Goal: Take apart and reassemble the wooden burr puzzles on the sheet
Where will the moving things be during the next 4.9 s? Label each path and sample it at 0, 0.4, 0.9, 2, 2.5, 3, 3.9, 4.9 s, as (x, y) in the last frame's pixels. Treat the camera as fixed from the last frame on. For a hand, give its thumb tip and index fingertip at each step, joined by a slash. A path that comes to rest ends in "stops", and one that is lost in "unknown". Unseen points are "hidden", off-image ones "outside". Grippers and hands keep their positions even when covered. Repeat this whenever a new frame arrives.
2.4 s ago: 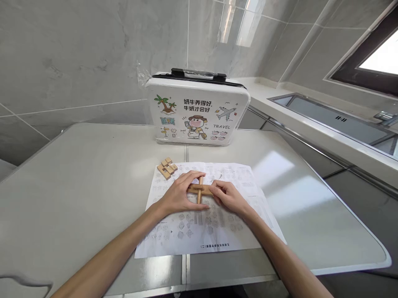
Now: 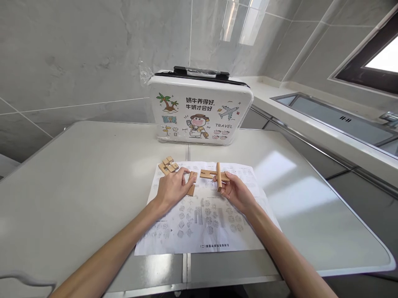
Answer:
flat wooden piece with oval slot: (219, 176) (214, 180) (219, 182) (223, 180) (217, 185) (214, 187) (209, 187) hidden
flat wooden G-notched piece: (215, 175) (208, 179) (209, 181) (209, 180) (206, 174) (205, 183) (202, 190) hidden
left hand: (195, 176)/(189, 175) (201, 184)/(203, 173) (203, 187)/(204, 179) (202, 185)/(202, 178) (201, 181)/(197, 176) (203, 189)/(196, 190) (211, 203)/(205, 184) (196, 189)/(205, 179)
right hand: (225, 172)/(219, 179) (221, 175)/(214, 173) (222, 178)/(214, 179) (224, 178)/(219, 176) (217, 177)/(218, 171) (215, 182)/(214, 173) (211, 186)/(209, 177) (209, 192)/(202, 185)

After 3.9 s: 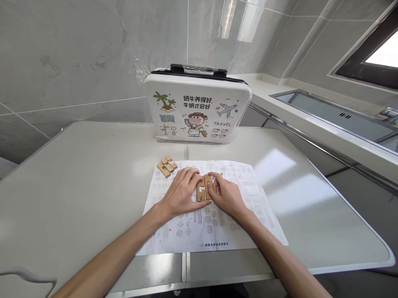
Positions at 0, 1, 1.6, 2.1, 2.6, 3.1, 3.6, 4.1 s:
flat wooden piece with oval slot: (208, 186) hidden hidden (177, 185) stops
flat wooden G-notched piece: (201, 190) hidden hidden (168, 188) stops
left hand: (210, 202)/(204, 184) (195, 188)/(203, 178) (185, 185)/(198, 174) (208, 200)/(211, 199) (209, 204)/(211, 204) stops
right hand: (210, 185)/(208, 176) (208, 191)/(200, 184) stops

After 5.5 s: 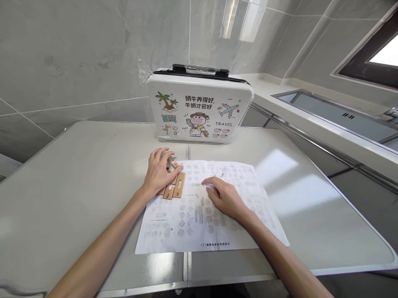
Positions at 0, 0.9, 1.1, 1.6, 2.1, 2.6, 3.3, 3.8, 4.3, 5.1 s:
small pale notched wooden block: hidden (159, 158) (172, 162) (184, 176) (197, 192) (193, 193) (207, 188) (200, 180) (205, 181) (207, 185)
small pale notched wooden block: (173, 162) (167, 157) (180, 160) (212, 198) (212, 199) (211, 200) (212, 200) (214, 191) (221, 181) (207, 182)
small pale notched wooden block: hidden (163, 158) (176, 163) (207, 199) (205, 202) stops
left hand: (180, 166)/(175, 156) (173, 159)/(164, 152) (186, 167)/(178, 154) (219, 214)/(217, 186) (211, 215)/(211, 184) (198, 210)/(198, 186) (214, 205)/(209, 177) (209, 191)/(201, 172) (215, 195)/(205, 172) (217, 198)/(207, 175)
right hand: (210, 189)/(203, 186) (210, 189)/(202, 186) (209, 187)/(203, 185) (214, 177)/(211, 178) (213, 181)/(211, 182) (209, 190)/(210, 192) (212, 195)/(213, 194) (214, 189)/(211, 186) (219, 172)/(216, 174) (212, 180)/(215, 183)

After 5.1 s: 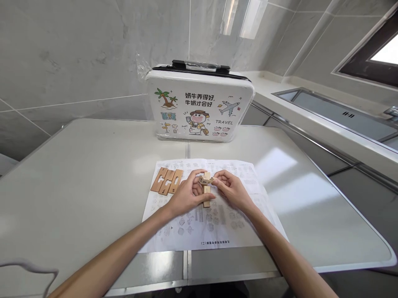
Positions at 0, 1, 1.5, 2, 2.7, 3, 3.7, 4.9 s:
small pale notched wooden block: (207, 184) (207, 185) (210, 189) (206, 192) (203, 179) (202, 177) (206, 183) (201, 175)
small pale notched wooden block: (206, 180) (205, 183) (207, 183) (207, 182) (202, 177) (200, 177) (204, 178) (199, 172)
small pale notched wooden block: (206, 202) (206, 202) (206, 202) (206, 202) (206, 202) (206, 202) (206, 202) (212, 191)
left hand: (217, 197)/(207, 174) (217, 197)/(207, 174) (213, 190)/(211, 179) (208, 184)/(212, 180) (214, 191)/(203, 169) (213, 188)/(202, 168) (215, 196)/(207, 173) (210, 184)/(201, 168)
right hand: (212, 179)/(215, 182) (214, 178)/(214, 181) (215, 175)/(218, 185) (212, 180)/(212, 187) (216, 174)/(213, 181) (211, 179)/(209, 179) (213, 180)/(212, 175) (208, 192)/(211, 194)

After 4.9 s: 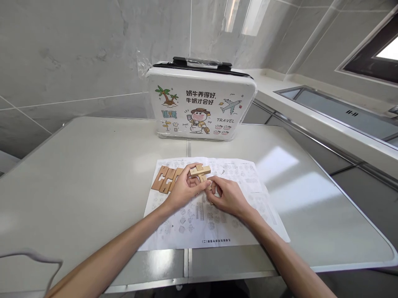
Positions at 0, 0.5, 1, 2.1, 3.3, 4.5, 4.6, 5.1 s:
flat wooden piece with oval slot: (177, 176) (177, 176) (177, 176) (177, 176) (177, 176) (177, 176) (177, 176) (186, 181)
flat wooden G-notched piece: (168, 181) (168, 181) (168, 181) (168, 181) (168, 181) (168, 181) (168, 181) (176, 184)
flat wooden C-shaped piece: (159, 178) (159, 178) (159, 178) (159, 178) (159, 178) (159, 178) (159, 178) (167, 184)
small pale notched wooden block: (201, 174) (201, 174) (201, 174) (204, 178) (209, 182) (248, 161) stops
small pale notched wooden block: (200, 171) (199, 171) (199, 171) (201, 174) (210, 183) (249, 163) stops
small pale notched wooden block: (213, 190) (213, 188) (215, 181) (214, 177) (207, 183) (250, 163) stops
left hand: (211, 182)/(202, 166) (211, 182)/(201, 166) (212, 184)/(202, 166) (216, 187)/(206, 169) (218, 195)/(213, 171) (212, 186)/(208, 172) (212, 187)/(209, 174) (187, 164)/(187, 157)
right hand: (208, 191)/(212, 192) (209, 189)/(211, 187) (212, 180)/(211, 181) (214, 181)/(210, 176) (215, 175)/(221, 192) (248, 163)/(249, 164) (247, 161)/(246, 165) (231, 166)/(235, 170)

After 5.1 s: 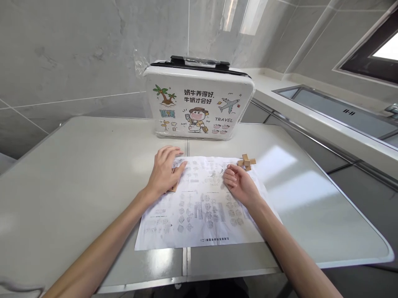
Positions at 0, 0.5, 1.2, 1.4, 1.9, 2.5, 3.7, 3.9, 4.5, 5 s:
flat wooden piece with oval slot: (183, 182) (192, 184) (202, 188) (203, 187) (216, 173) (215, 176) (217, 173) (218, 174) (214, 181) (217, 175)
flat wooden G-notched piece: (175, 183) (183, 186) (193, 189) (192, 189) (198, 180) (197, 174) (207, 181) (207, 181) (207, 187) (209, 182)
flat wooden C-shaped piece: (166, 184) (174, 191) (184, 186) (183, 180) stops
left hand: (186, 163)/(185, 156) (185, 161)/(191, 159) (197, 200)/(197, 178) (192, 209)/(197, 179) (204, 197)/(202, 168) (205, 180)/(197, 163) (206, 181)/(209, 192) (205, 182)/(208, 193) (206, 186)/(207, 198) (206, 183)/(210, 194)
right hand: (229, 165)/(233, 169) (227, 166)/(231, 171) (200, 203)/(200, 176) (201, 198)/(204, 174) (223, 177)/(216, 166) (229, 176)/(214, 169) (226, 180)/(212, 166) (225, 184)/(212, 166) (220, 191)/(210, 172) (228, 184)/(211, 166)

